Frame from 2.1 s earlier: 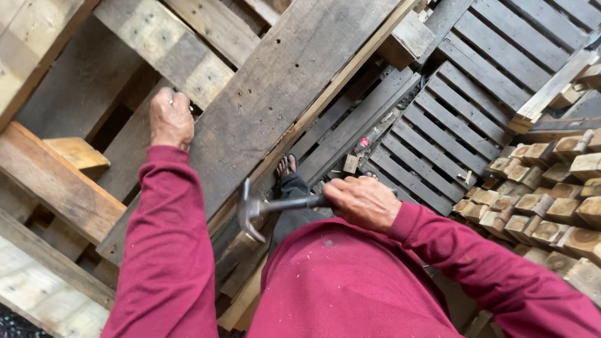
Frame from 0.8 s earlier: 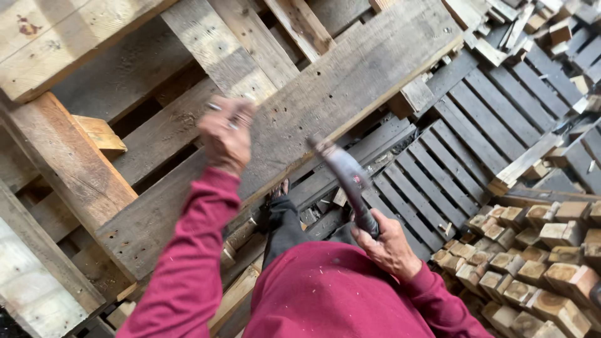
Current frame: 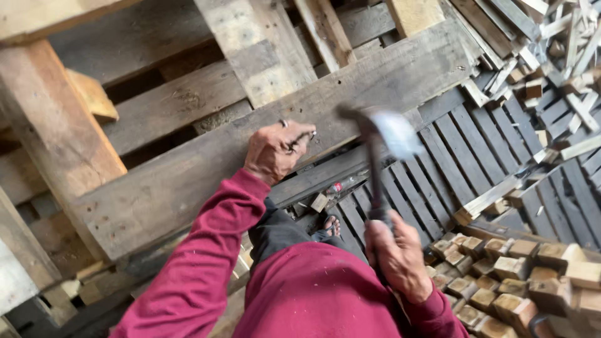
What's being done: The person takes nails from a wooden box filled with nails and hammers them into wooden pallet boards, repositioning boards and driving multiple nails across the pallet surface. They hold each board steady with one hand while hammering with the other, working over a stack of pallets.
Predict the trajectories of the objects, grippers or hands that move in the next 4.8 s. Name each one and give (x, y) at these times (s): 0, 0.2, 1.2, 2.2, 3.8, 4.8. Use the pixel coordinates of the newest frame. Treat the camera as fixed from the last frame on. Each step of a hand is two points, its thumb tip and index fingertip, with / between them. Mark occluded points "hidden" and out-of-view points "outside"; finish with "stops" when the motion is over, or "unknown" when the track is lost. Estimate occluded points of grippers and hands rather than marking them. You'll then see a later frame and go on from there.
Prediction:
claw hammer with black grip: (376, 169) (411, 165) hidden (466, 147) (374, 171) (284, 24)
handful of nails: (289, 138) (259, 116) (239, 109) (231, 105) (239, 117) (74, 174)
left hand: (303, 135)/(305, 129) (265, 105)/(267, 110) (241, 97)/(245, 104) (231, 91)/(242, 103) (242, 101)/(249, 108) (56, 173)/(58, 171)
right hand: (377, 223)/(370, 227) (374, 217)/(374, 218) outside/(565, 225) (427, 220)/(409, 210) (379, 207)/(376, 217) (269, 40)/(267, 31)

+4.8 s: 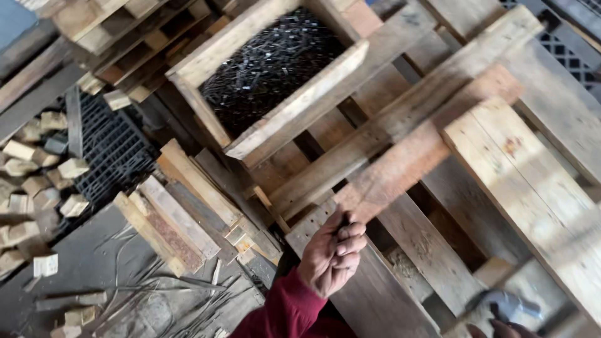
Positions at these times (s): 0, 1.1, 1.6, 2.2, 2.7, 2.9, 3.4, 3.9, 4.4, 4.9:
claw hammer with black grip: (502, 315) hidden hidden hidden hidden hidden hidden outside stops
handful of nails: (344, 225) (202, 140) (213, 107) (251, 86) (246, 87) (257, 85) (263, 84) (241, 87) (262, 69) (427, 191)
left hand: (339, 206)/(346, 219) (179, 122)/(192, 123) (181, 88)/(205, 88) (220, 66)/(245, 64) (217, 72)/(230, 64) (232, 76)/(241, 64) (217, 67)/(245, 74) (222, 81)/(227, 82) (239, 68)/(265, 67) (428, 169)/(446, 171)
right hand: (487, 317)/(495, 312) (242, 121)/(236, 103) (262, 83)/(260, 80) (259, 86)/(258, 79) (283, 80)/(283, 78) (271, 65)/(271, 61) (265, 83)/(270, 73) (257, 84)/(259, 81) (275, 89)/(276, 81) (446, 211)/(457, 201)

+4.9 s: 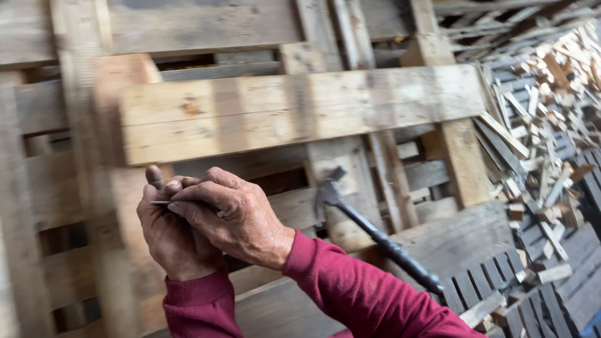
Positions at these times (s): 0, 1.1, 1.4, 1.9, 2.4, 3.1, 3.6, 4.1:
claw hammer with black grip: (371, 230) (345, 225) (357, 216) (404, 181) stops
pale yellow plank with lengthwise crack: (310, 108) (310, 108) (310, 108) (331, 103) (355, 62) (334, 61) (323, 63) (337, 51)
handful of nails: (171, 204) (317, 215) (326, 213) (277, 156) hidden hidden hidden hidden
left hand: (145, 191)/(154, 176) (300, 196)/(297, 176) (303, 196)/(315, 194) (289, 131)/(282, 146) (335, 60)/(321, 18) (340, 90)/(336, 106) (336, 84)/(332, 105) (356, 86)/(354, 105)
right hand: (183, 214)/(175, 200) (365, 259)/(361, 225) (384, 238)/(380, 224) (409, 127)/(388, 133) (452, 91)/(426, 91) (412, 97)/(404, 99) (355, 41)/(362, 49) (393, 52)/(390, 56)

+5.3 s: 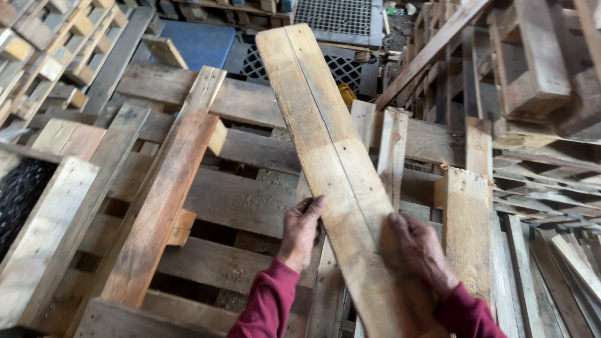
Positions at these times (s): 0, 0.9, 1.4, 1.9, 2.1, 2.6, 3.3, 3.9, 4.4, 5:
pale yellow plank with lengthwise crack: (347, 183) (309, 218) (322, 183) (315, 180) (328, 182) (343, 184) (332, 183) (324, 183) (320, 184) (316, 177)
left hand: (323, 198)/(328, 203) (258, 232)/(256, 248) (292, 199)/(285, 209) (468, 189)/(452, 187) (465, 188)/(453, 186) (470, 191)/(455, 183) (465, 191)/(452, 186) (463, 190)/(453, 187) (463, 190)/(454, 187) (421, 194)/(428, 203)
right hand: (394, 218)/(391, 217) (479, 240)/(490, 237) (491, 209)/(486, 210) (479, 221)/(473, 221) (474, 241)/(482, 229) (473, 244)/(480, 231) (474, 242)/(478, 229) (474, 242)/(476, 230) (473, 242)/(473, 233) outside/(417, 329)

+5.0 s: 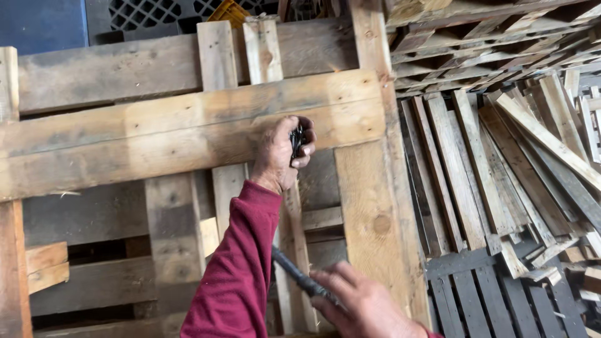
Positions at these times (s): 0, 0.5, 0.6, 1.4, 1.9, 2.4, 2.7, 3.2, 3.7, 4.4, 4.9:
claw hammer with black grip: (293, 270) (300, 266) (323, 248) (372, 191) (398, 180) (399, 127) (413, 120) (487, 119) (570, 153) (428, 103) (437, 101)
handful of nails: (297, 141) (254, 181) (246, 177) (326, 91) (335, 85) (332, 77) (334, 79) (311, 72) (309, 71) (299, 67) (293, 54)
left hand: (293, 114)/(307, 122) (254, 150)/(266, 155) (240, 145)/(251, 153) (350, 84)/(346, 81) (357, 75)/(353, 71) (367, 74)/(360, 76) (353, 73)/(349, 58) (307, 63)/(310, 55) (312, 59)/(310, 45) (301, 55)/(302, 55) (293, 24)/(298, 36)
right hand: (325, 291)/(319, 267) (320, 319)/(324, 278) (338, 316)/(343, 278) (393, 225)/(390, 212) (400, 217)/(401, 229) (404, 175)/(400, 184) (406, 172)/(403, 184) (440, 166)/(423, 165) (472, 160)/(454, 152) (434, 153)/(426, 165) (424, 153)/(416, 165)

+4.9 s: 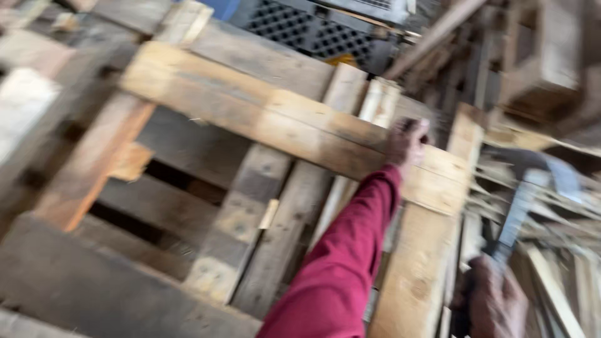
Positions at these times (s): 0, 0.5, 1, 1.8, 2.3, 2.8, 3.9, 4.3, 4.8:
claw hammer with black grip: (512, 225) (413, 199) (238, 136) (204, 73) (208, 68) (218, 181) (203, 164) (205, 158) (253, 127)
pale yellow plank with lengthwise crack: (296, 127) (296, 127) (296, 127) (296, 127) (296, 127) (293, 124) (277, 123) (278, 120) (283, 116)
handful of nails: (410, 131) (200, 106) (150, 60) (148, 60) (127, 60) (156, 63) (158, 54) (162, 53) (145, 66)
left hand: (425, 113)/(422, 122) (217, 98)/(218, 98) (164, 51)/(164, 51) (167, 53)/(169, 52) (130, 50)/(135, 52) (168, 57)/(165, 69) (169, 56)/(180, 57) (172, 56)/(183, 60) (157, 59)/(154, 61)
right hand: (481, 260)/(467, 268) (390, 229)/(391, 235) (227, 163)/(236, 180) (172, 114)/(188, 124) (180, 109)/(189, 115) (210, 204)/(235, 198) (236, 178)/(239, 161) (234, 172)/(239, 153) (251, 158)/(262, 158)

